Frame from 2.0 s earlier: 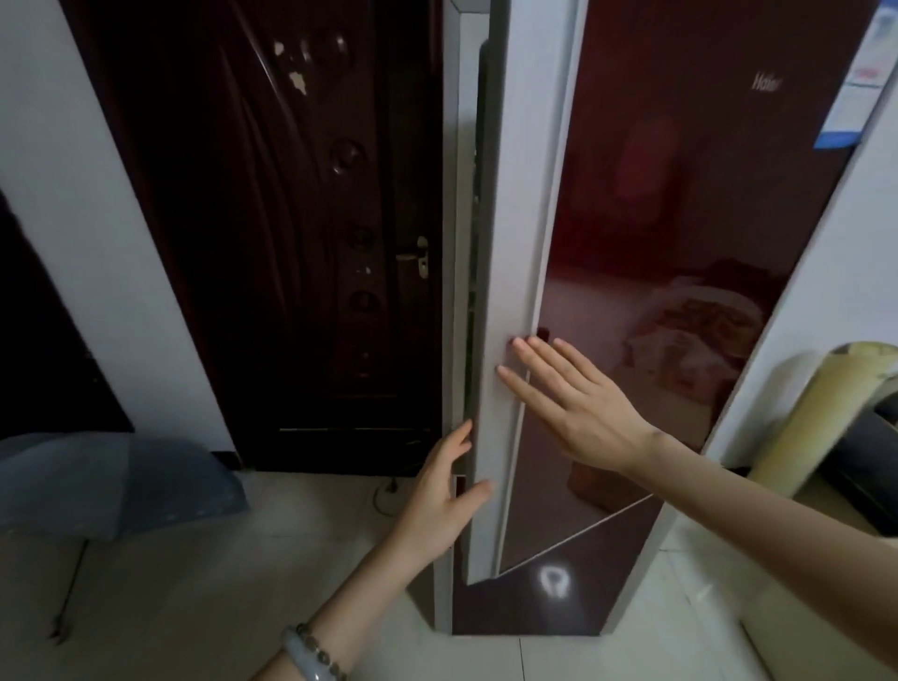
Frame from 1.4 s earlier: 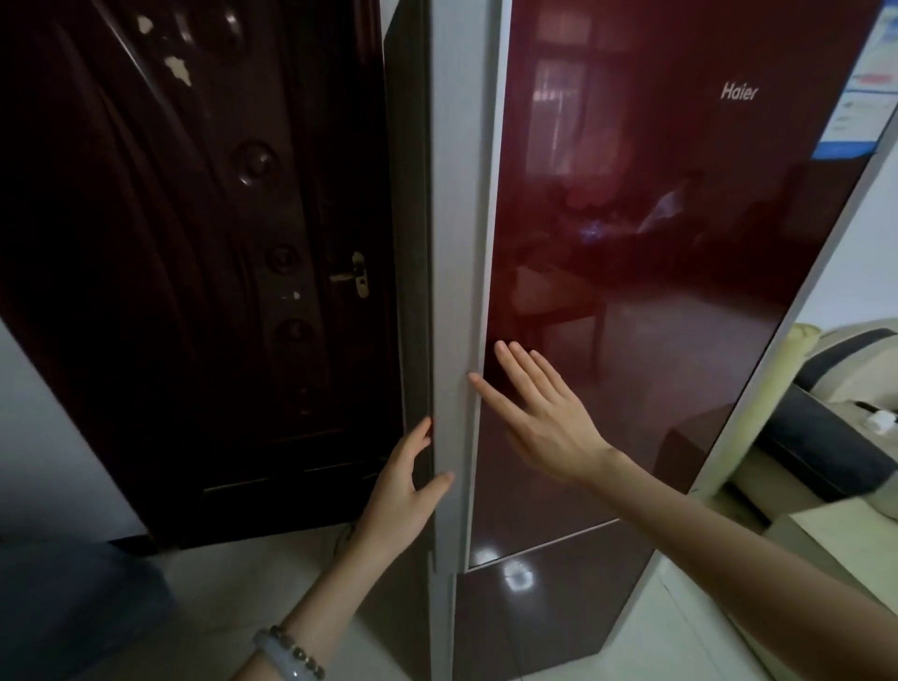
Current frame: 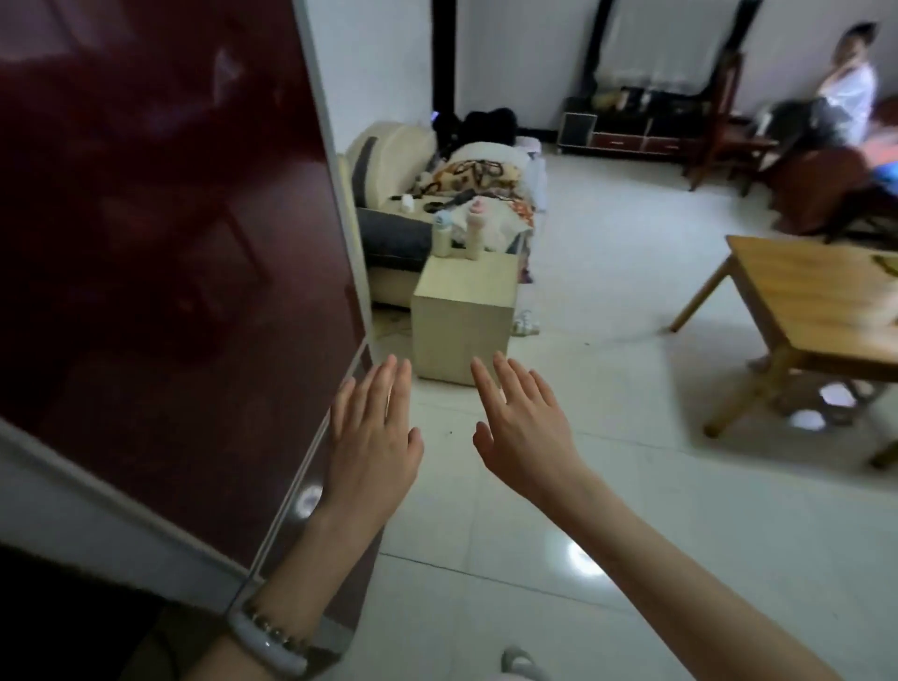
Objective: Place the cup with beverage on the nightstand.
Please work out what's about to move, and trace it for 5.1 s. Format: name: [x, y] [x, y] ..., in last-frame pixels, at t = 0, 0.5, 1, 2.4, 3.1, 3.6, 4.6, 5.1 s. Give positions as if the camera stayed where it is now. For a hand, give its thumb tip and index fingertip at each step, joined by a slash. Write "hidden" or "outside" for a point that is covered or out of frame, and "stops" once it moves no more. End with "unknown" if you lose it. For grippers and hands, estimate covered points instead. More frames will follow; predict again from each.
left hand: [410, 442]/[397, 369] [659, 503]/[681, 433] outside outside outside outside outside outside
right hand: [482, 419]/[477, 352] [770, 528]/[808, 461] outside outside outside outside outside outside

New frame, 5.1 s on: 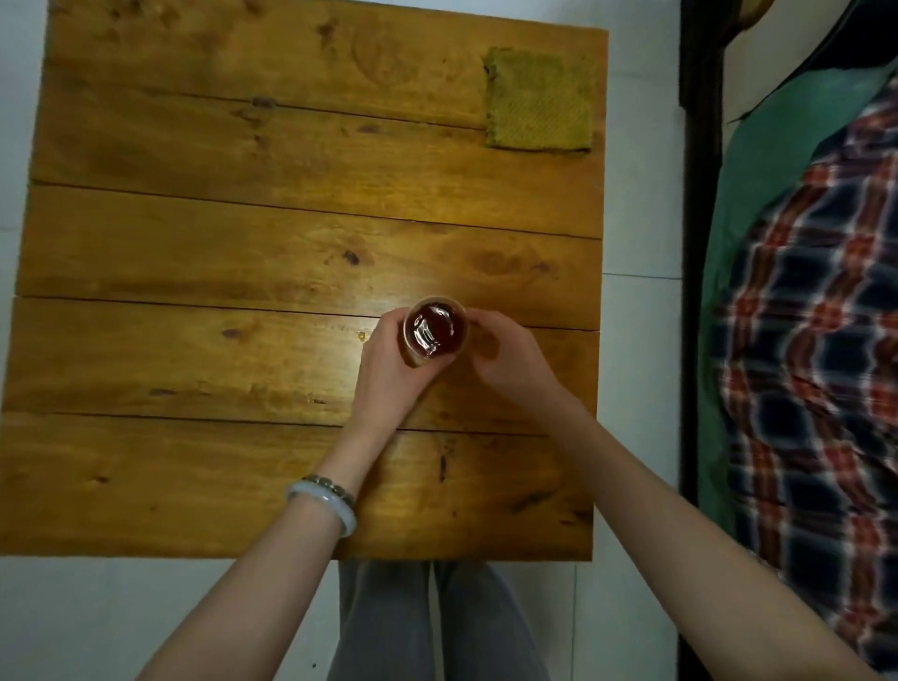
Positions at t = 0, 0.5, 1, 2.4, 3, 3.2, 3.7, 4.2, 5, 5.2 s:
clear plastic cup of amber drink: [435, 330] [357, 327] outside hidden hidden hidden hidden hidden hidden hidden
left hand: [461, 354]/[422, 309] [389, 362]/[323, 306] outside unknown
right hand: [478, 353]/[459, 312] [426, 362]/[376, 300] outside unknown

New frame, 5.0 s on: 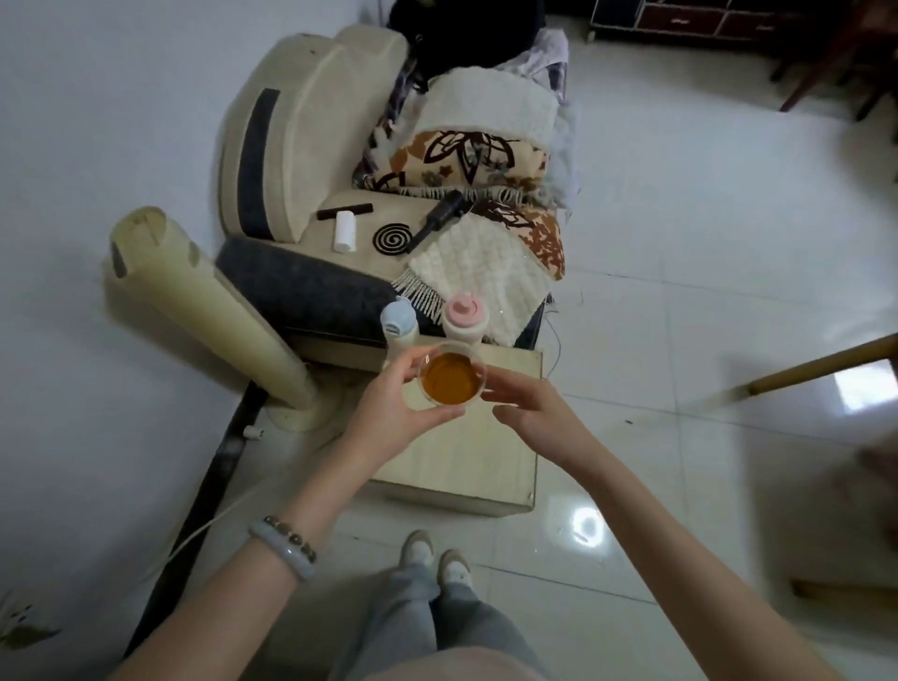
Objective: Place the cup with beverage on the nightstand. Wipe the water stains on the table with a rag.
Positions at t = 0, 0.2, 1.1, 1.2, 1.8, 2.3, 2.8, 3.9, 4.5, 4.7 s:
clear plastic cup of amber drink: [452, 376] [459, 374] [462, 410] [462, 409] [461, 411] [461, 411] [461, 411] hidden hidden hidden
left hand: [465, 410]/[441, 350] [467, 402]/[453, 347] [467, 427]/[458, 394] [467, 426]/[458, 394] [453, 404]/[463, 365] [576, 410]/[622, 349] outside outside outside outside
right hand: [503, 413]/[469, 365] [502, 408]/[476, 365] [484, 430]/[472, 407] [485, 430]/[472, 408] [500, 422]/[504, 388] [653, 466]/[694, 414] outside outside outside outside

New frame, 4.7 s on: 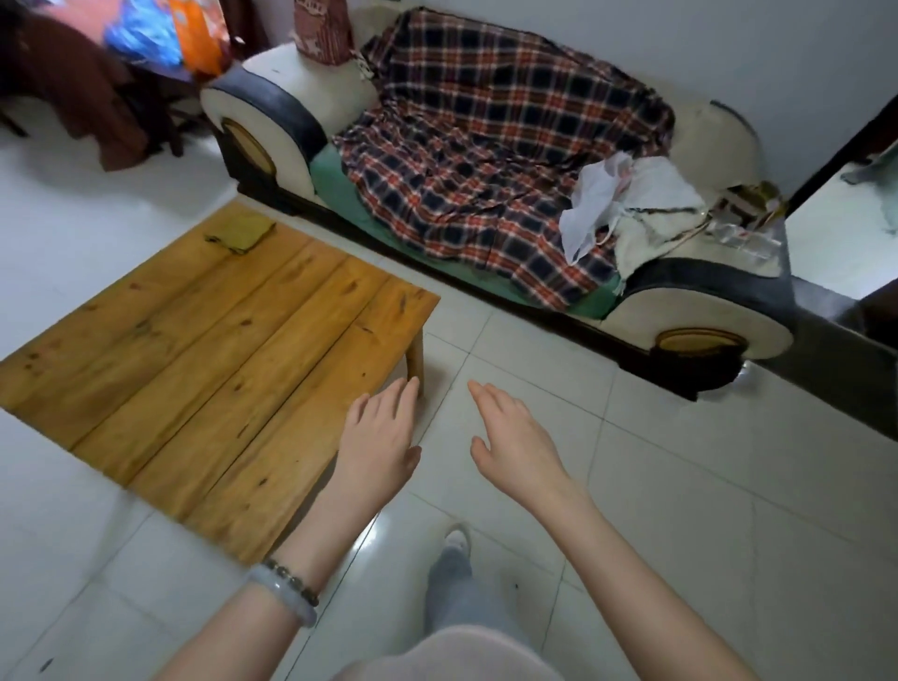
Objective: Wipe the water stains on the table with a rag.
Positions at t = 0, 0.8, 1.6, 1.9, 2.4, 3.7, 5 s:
left hand: [416, 450]/[410, 376] [386, 273]/[359, 228] [344, 205]/[303, 178] [372, 195]/[330, 176] [382, 172]/[343, 159] [306, 197]/[280, 206] [331, 260]/[333, 280]
right hand: [477, 431]/[472, 372] [431, 240]/[411, 204] [356, 172]/[327, 150] [373, 152]/[340, 141] [374, 131]/[343, 128] [266, 170]/[241, 179] [266, 246]/[244, 256]

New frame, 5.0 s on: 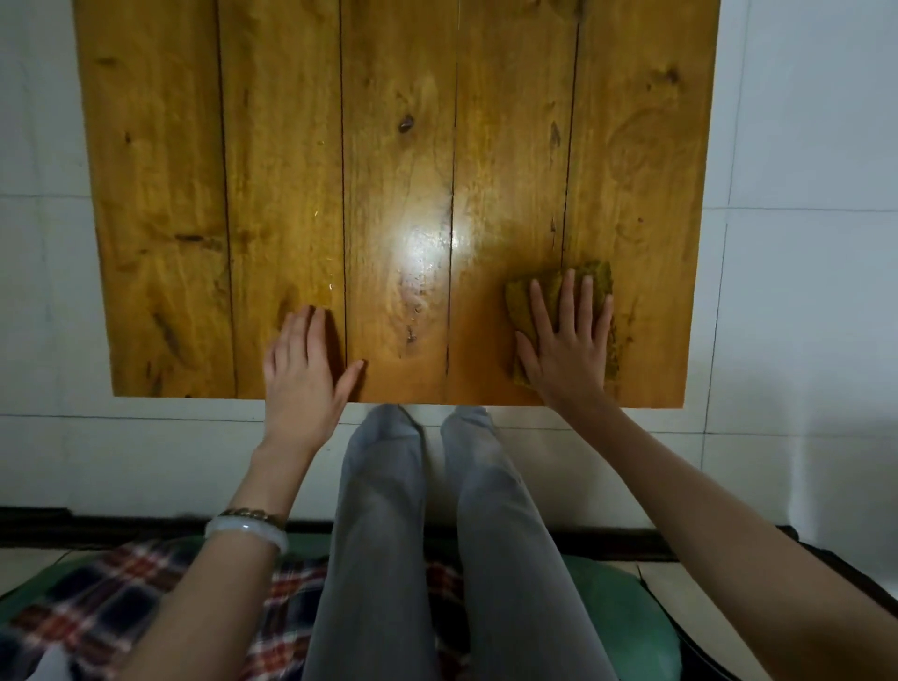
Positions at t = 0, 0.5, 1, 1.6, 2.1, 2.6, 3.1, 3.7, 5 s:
olive green rag: [560, 320] [360, 345] [285, 258] [302, 254] [342, 308] [326, 249] [264, 251] [243, 234] [166, 283]
left hand: [358, 358]/[315, 310] [258, 367]/[212, 322] [239, 358]/[197, 295] [257, 383]/[197, 287] [255, 387]/[196, 288] [254, 385]/[196, 286] [254, 390]/[188, 292] [254, 386]/[175, 297] [190, 413]/[140, 366]
right hand: [520, 328]/[542, 281] [317, 384]/[306, 336] [249, 287]/[241, 238] [261, 267]/[274, 220] [313, 330]/[313, 284] [300, 276]/[300, 227] [235, 290]/[225, 244] [213, 259]/[205, 210] [144, 309]/[132, 263]

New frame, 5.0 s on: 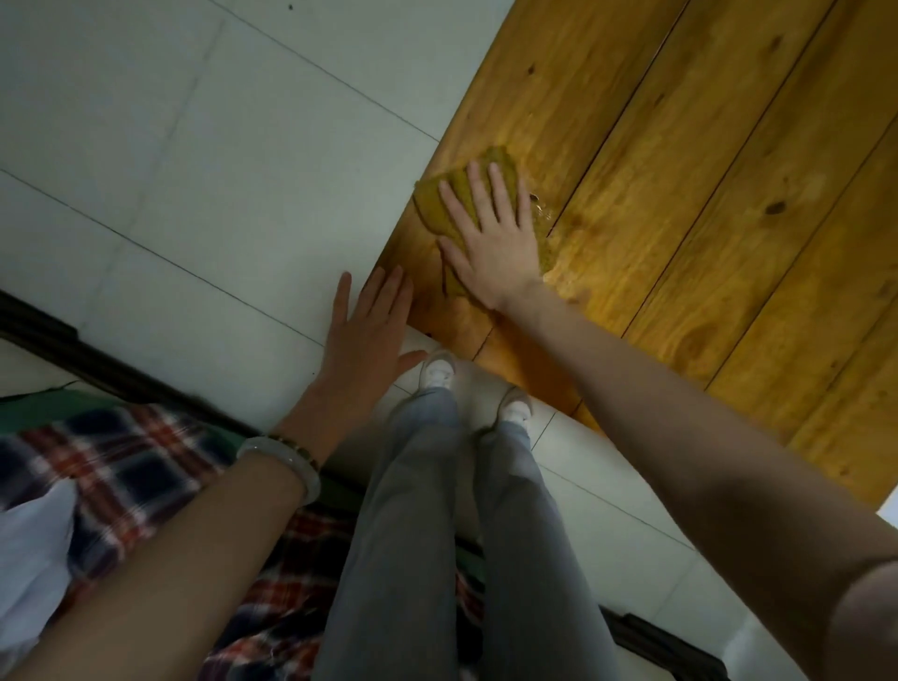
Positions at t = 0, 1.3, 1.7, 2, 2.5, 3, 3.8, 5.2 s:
olive green rag: [481, 222] [573, 249] [728, 261] [564, 168] [735, 236] [734, 317] [681, 349] [568, 305]
left hand: [426, 352]/[400, 282] [507, 334]/[488, 243] [530, 313]/[519, 224] [501, 309]/[483, 219] [509, 312]/[494, 217] [513, 319]/[493, 225] [492, 329]/[492, 224] [549, 299]/[543, 287]
right hand: [445, 234]/[454, 183] [532, 254]/[556, 208] [694, 241]/[728, 208] [524, 172]/[537, 124] [707, 208]/[747, 178] [699, 312]/[734, 272] [648, 317]/[697, 295] [598, 319]/[609, 309]

